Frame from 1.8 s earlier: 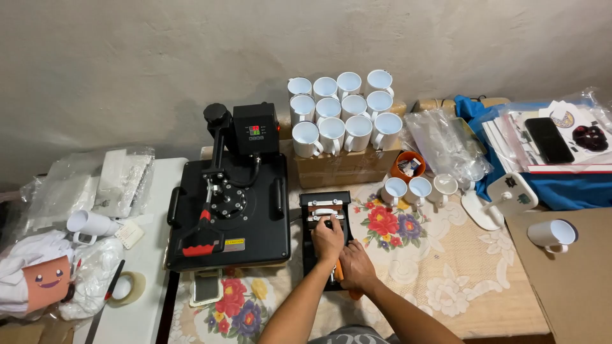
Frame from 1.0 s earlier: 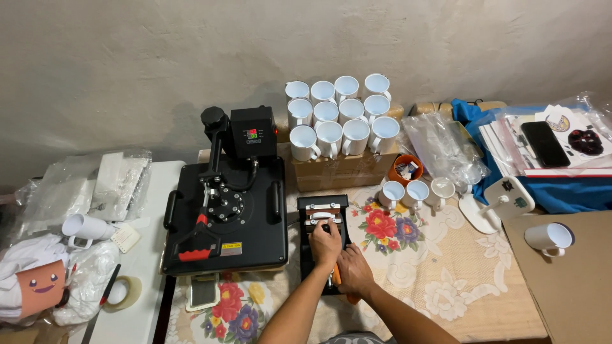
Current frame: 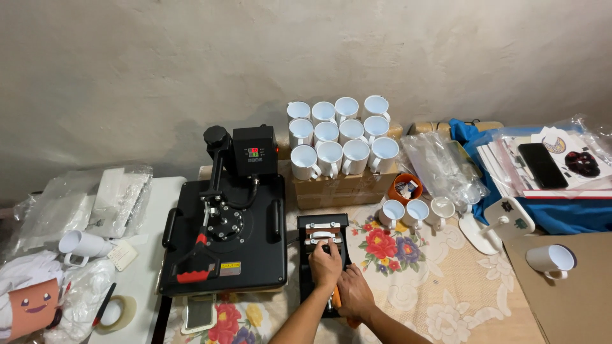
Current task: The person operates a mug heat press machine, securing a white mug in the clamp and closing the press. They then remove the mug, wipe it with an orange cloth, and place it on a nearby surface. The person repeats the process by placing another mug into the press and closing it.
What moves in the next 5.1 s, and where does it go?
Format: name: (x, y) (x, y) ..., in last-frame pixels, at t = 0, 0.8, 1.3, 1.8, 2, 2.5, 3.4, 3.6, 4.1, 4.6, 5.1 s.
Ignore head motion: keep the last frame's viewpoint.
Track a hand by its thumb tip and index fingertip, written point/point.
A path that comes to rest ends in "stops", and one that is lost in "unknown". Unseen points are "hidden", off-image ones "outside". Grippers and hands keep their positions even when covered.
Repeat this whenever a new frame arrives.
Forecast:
right hand: (340, 305)/(337, 287) (324, 302)/(336, 286) (338, 278)/(337, 284) (327, 298)/(335, 282) (340, 305)/(335, 282) stops

